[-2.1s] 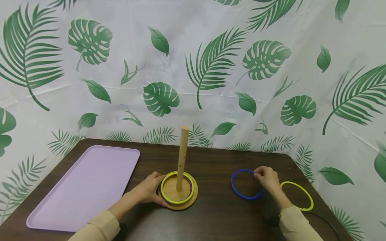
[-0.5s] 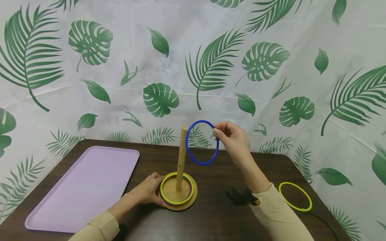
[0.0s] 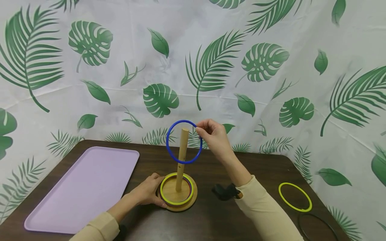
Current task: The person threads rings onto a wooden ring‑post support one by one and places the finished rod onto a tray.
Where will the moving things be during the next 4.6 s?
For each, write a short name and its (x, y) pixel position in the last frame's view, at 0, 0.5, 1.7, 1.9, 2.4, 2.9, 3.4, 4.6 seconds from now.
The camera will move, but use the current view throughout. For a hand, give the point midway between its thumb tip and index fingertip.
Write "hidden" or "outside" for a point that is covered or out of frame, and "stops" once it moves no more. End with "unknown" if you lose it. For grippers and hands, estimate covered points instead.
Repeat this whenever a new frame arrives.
blue ring: (184, 142) (182, 153) (178, 189) (178, 189) (178, 188) (178, 188) stops
right hand: (198, 128) (195, 140) (188, 173) (188, 173) (187, 173) (187, 174) (188, 174) (189, 176)

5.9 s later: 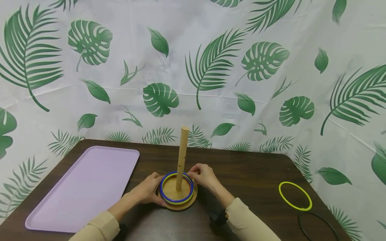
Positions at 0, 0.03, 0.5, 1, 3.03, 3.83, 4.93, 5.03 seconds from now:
black ring: (318, 228) (318, 228) (318, 228) (318, 228) hidden (257, 175) (204, 140) (197, 141)
right hand: (191, 174) (193, 173) (221, 169) (268, 177) unknown

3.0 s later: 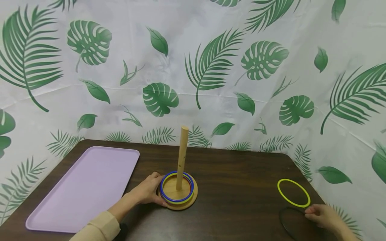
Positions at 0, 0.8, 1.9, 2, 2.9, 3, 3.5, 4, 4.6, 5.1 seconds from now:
black ring: hidden (257, 174) (203, 140) (197, 141) (179, 164) (180, 170) (180, 188) (179, 188) stops

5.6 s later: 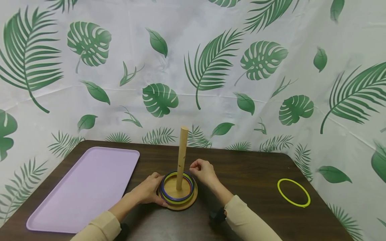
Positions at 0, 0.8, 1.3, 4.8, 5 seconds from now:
right hand: (193, 169) (237, 167) (261, 172) (309, 194) (304, 189)

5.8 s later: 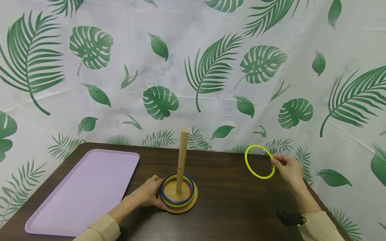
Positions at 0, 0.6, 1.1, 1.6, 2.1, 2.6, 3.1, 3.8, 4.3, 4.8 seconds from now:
yellow ring: (260, 162) (235, 142) (214, 136) (190, 139) (181, 147) (182, 173) (180, 184) stops
right hand: (274, 158) (247, 136) (226, 128) (203, 128) (195, 137) (194, 161) (190, 169) (189, 172) stops

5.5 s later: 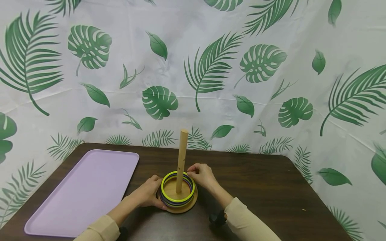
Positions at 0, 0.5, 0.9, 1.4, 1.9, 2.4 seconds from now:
left hand: (168, 196) (168, 195) (165, 193) (144, 180) (105, 172) (74, 174)
right hand: (190, 172) (193, 165) (192, 163) (184, 165) (180, 166) (179, 166)

